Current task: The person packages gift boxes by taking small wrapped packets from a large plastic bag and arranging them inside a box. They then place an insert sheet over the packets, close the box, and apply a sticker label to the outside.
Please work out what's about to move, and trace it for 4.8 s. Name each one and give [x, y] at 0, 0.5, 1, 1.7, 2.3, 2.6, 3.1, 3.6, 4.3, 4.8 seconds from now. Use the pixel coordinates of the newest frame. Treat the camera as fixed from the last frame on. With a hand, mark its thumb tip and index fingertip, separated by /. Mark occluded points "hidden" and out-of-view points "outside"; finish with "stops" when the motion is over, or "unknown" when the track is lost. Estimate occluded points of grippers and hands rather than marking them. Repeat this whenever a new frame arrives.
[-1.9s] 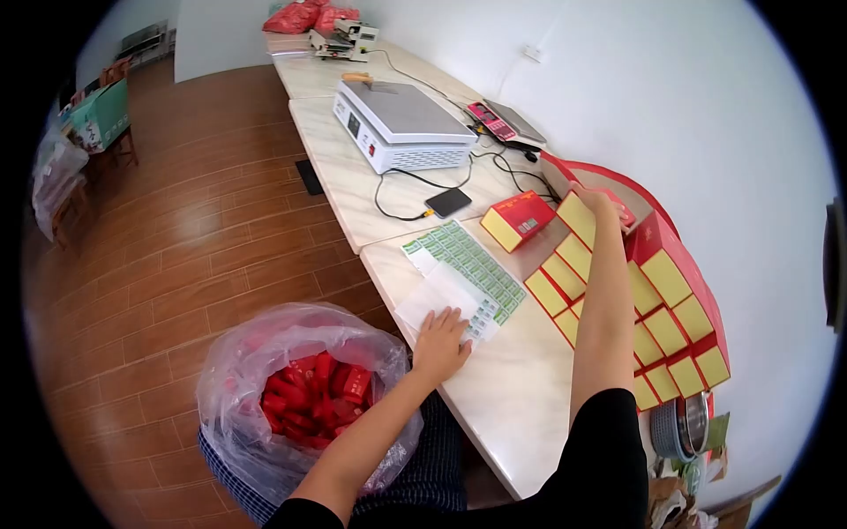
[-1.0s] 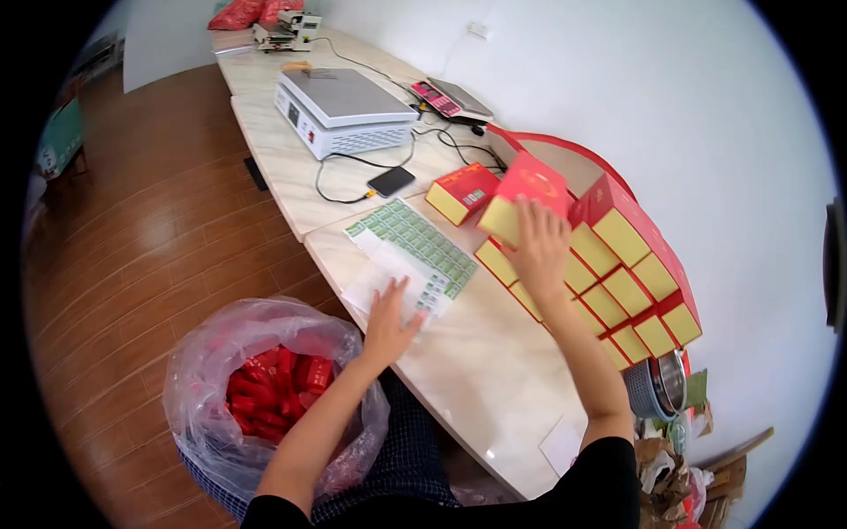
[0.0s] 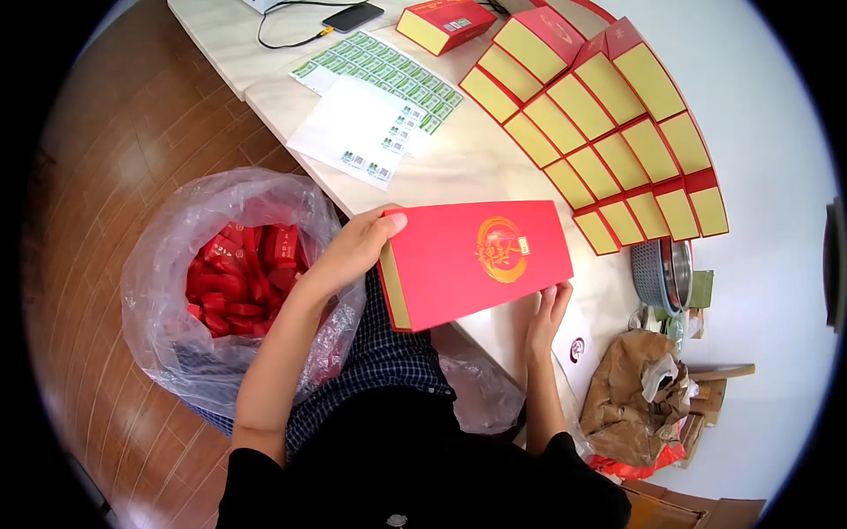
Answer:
red and gold gift box: [474, 262] [471, 267] [473, 230] [472, 204] [483, 200] stops
bunch of red wrapped packets: hidden hidden hidden hidden hidden [239, 276] [247, 312] [251, 331] [240, 342] [241, 336]
left hand: [404, 223]/[416, 220] [411, 199]/[415, 185] [409, 174]/[405, 185] [331, 203]/[345, 196] [244, 344]/[249, 336] [242, 338]/[246, 331] [240, 322]/[230, 309] [226, 318]/[216, 300] [233, 330]/[227, 326] [238, 325]/[233, 320]
right hand: [553, 282]/[550, 270] [557, 281]/[565, 272] [609, 241]/[603, 210] [506, 269]/[499, 250] [215, 281]/[213, 251] [239, 287]/[236, 250] [258, 321]/[256, 285] [275, 316]/[269, 327] [258, 292]/[244, 277] [260, 288]/[258, 292]

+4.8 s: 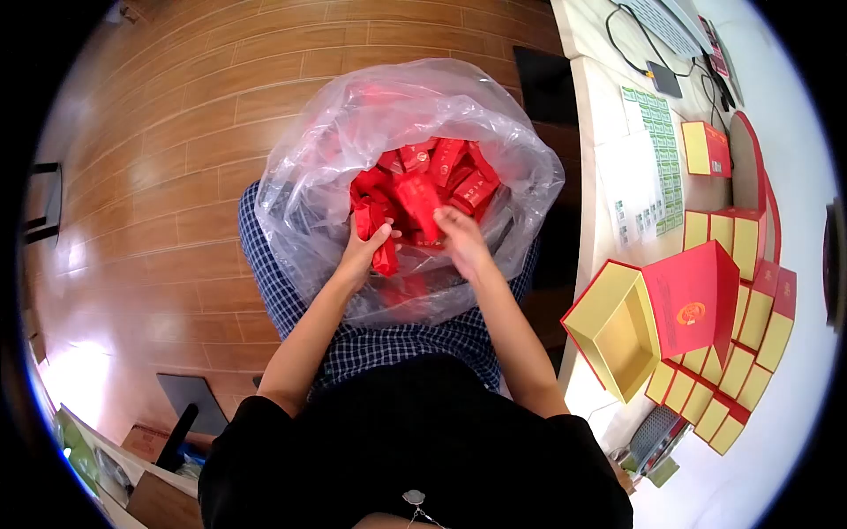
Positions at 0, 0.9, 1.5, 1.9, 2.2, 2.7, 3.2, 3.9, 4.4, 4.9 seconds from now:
bunch of red wrapped packets: [376, 233] [390, 235] [499, 259] [678, 366] [674, 353] [645, 346] [628, 340] [628, 327] stops
left hand: [388, 224]/[375, 209] [405, 236]/[375, 197] [512, 271]/[488, 183] [658, 382]/[696, 308] [671, 357]/[695, 303] [658, 320]/[650, 295] [643, 306]/[655, 289] [605, 381]/[608, 303] [479, 256]/[483, 244] [389, 230]/[390, 190]
right hand: [437, 212]/[429, 212] [446, 228]/[448, 223] [542, 276]/[536, 247] [678, 380]/[684, 337] [680, 354]/[677, 321] [659, 322]/[653, 305] [634, 312]/[647, 306] [636, 310]/[639, 306] [654, 381]/[656, 364] unknown

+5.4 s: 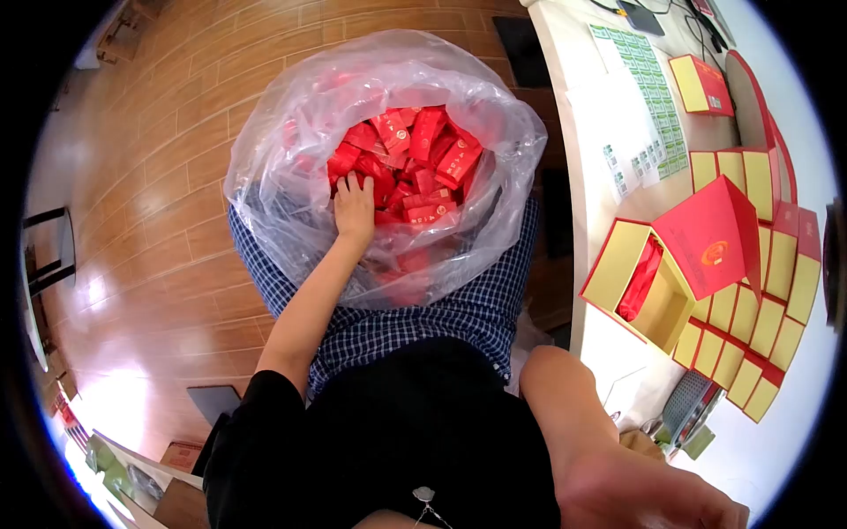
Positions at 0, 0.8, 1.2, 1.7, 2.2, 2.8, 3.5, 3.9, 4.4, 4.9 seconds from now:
bunch of red wrapped packets: hidden [411, 222] [399, 225] [416, 233] [405, 236] [376, 223] [382, 217] [358, 197] [490, 243] [721, 328]
left hand: [361, 204]/[365, 177] [401, 210]/[395, 194] [373, 180]/[381, 198] [423, 218]/[411, 178] [423, 223]/[403, 200] [396, 210]/[365, 195] [390, 197]/[376, 192] [363, 177]/[362, 173] [514, 246]/[484, 167] [730, 339]/[746, 275]

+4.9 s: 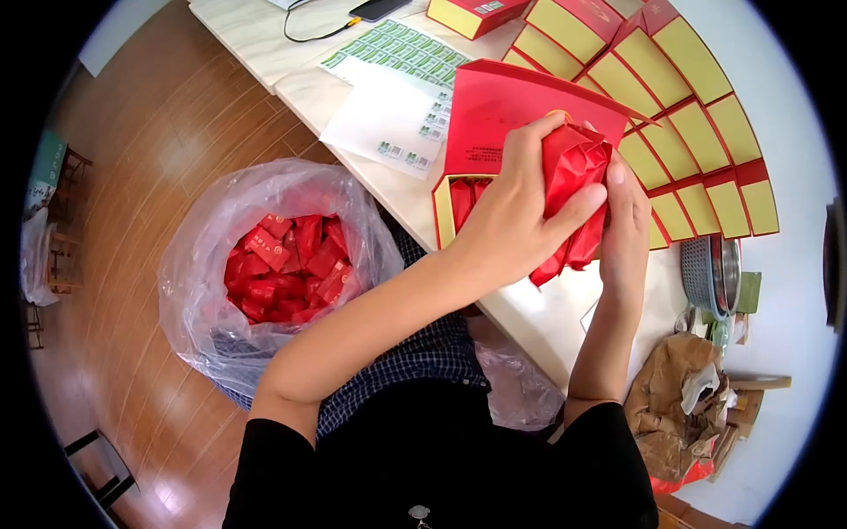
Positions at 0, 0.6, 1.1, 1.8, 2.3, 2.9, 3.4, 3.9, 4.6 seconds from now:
red and gold gift box: [516, 152] [516, 152] [516, 152] [516, 152] [516, 152] [516, 172] [530, 180] stops
bunch of red wrapped packets: [572, 196] [534, 222] [534, 226] [532, 236] [522, 239] [508, 227] [523, 219] stops
left hand: [590, 196]/[548, 119] [543, 191]/[518, 170] [540, 195]/[517, 171] [539, 196]/[531, 179] [520, 199]/[521, 165] [498, 286]/[437, 218] [319, 298]/[324, 287] [280, 326]/[284, 317] [281, 311]/[273, 307]
right hand: [608, 162]/[586, 137] [559, 182]/[542, 172] [553, 179]/[532, 179] [541, 182]/[542, 190] [538, 187]/[542, 192] [509, 197]/[525, 200] [364, 222]/[358, 202] [320, 255]/[299, 237] [297, 290]/[291, 267]

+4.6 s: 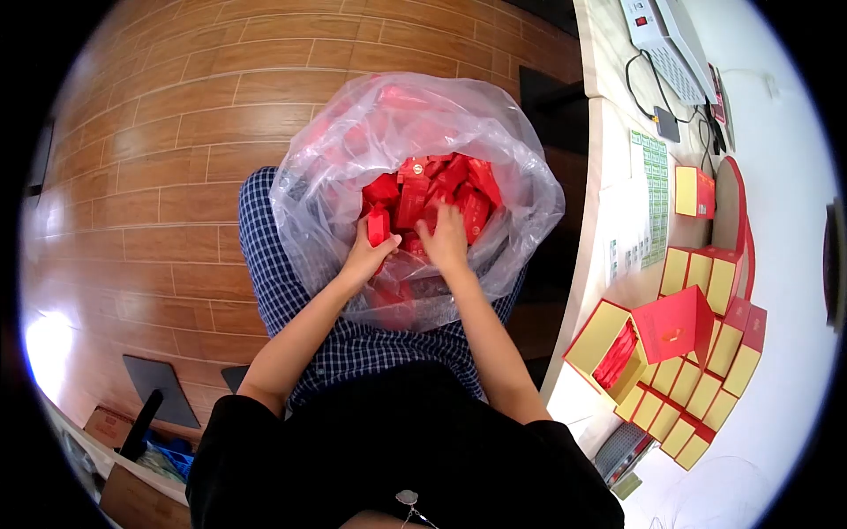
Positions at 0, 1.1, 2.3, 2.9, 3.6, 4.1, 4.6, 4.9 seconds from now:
bunch of red wrapped packets: [379, 230] [386, 240] [387, 232] [398, 237] [564, 336] [656, 396] [621, 377] [619, 377]
left hand: [397, 233]/[376, 212] [407, 235]/[376, 207] [408, 236]/[381, 207] [418, 238]/[397, 209] [590, 370]/[608, 291] [670, 412]/[686, 371] [647, 383]/[648, 352] [650, 371]/[648, 355]
right hand: [418, 225]/[434, 203] [430, 231]/[440, 218] [433, 241]/[429, 216] [478, 233]/[468, 234] [611, 348]/[619, 317] [680, 405]/[676, 386] [655, 373]/[648, 357] [650, 371]/[646, 357]

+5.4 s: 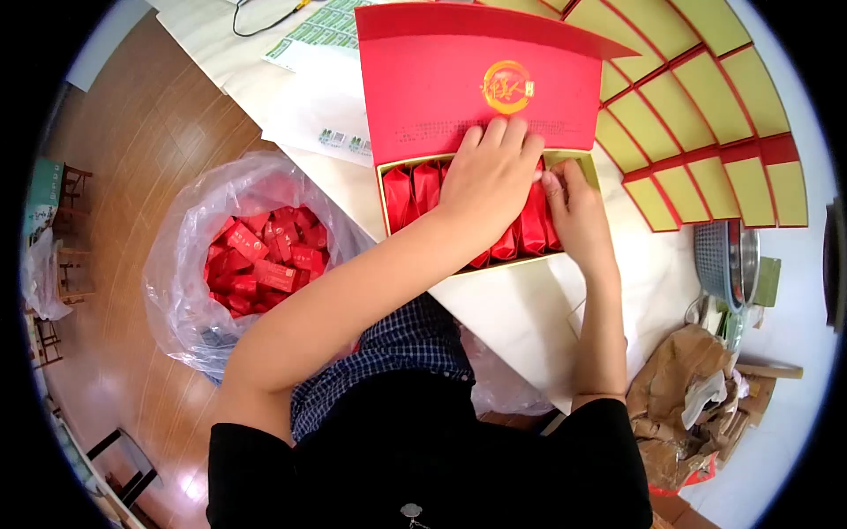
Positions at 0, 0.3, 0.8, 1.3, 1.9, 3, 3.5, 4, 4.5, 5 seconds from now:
red and gold gift box: [484, 148] [484, 148] [490, 147] [447, 156] [431, 180] stops
bunch of red wrapped packets: [533, 218] [525, 188] [514, 206] [501, 204] [454, 216] stops
left hand: [535, 181]/[529, 150] [528, 290]/[541, 220] [431, 256]/[363, 187] [367, 276]/[338, 215] [270, 314]/[268, 304] [263, 305]/[260, 300] [254, 300]/[258, 299] stops
right hand: [546, 174]/[555, 178] [557, 165]/[556, 176] [511, 162]/[531, 167] [500, 162]/[525, 143] [301, 261]/[298, 243] [242, 286]/[240, 272] [263, 273]/[270, 262] [240, 308]/[235, 294] [265, 334]/[255, 324] [263, 275]/[261, 265]

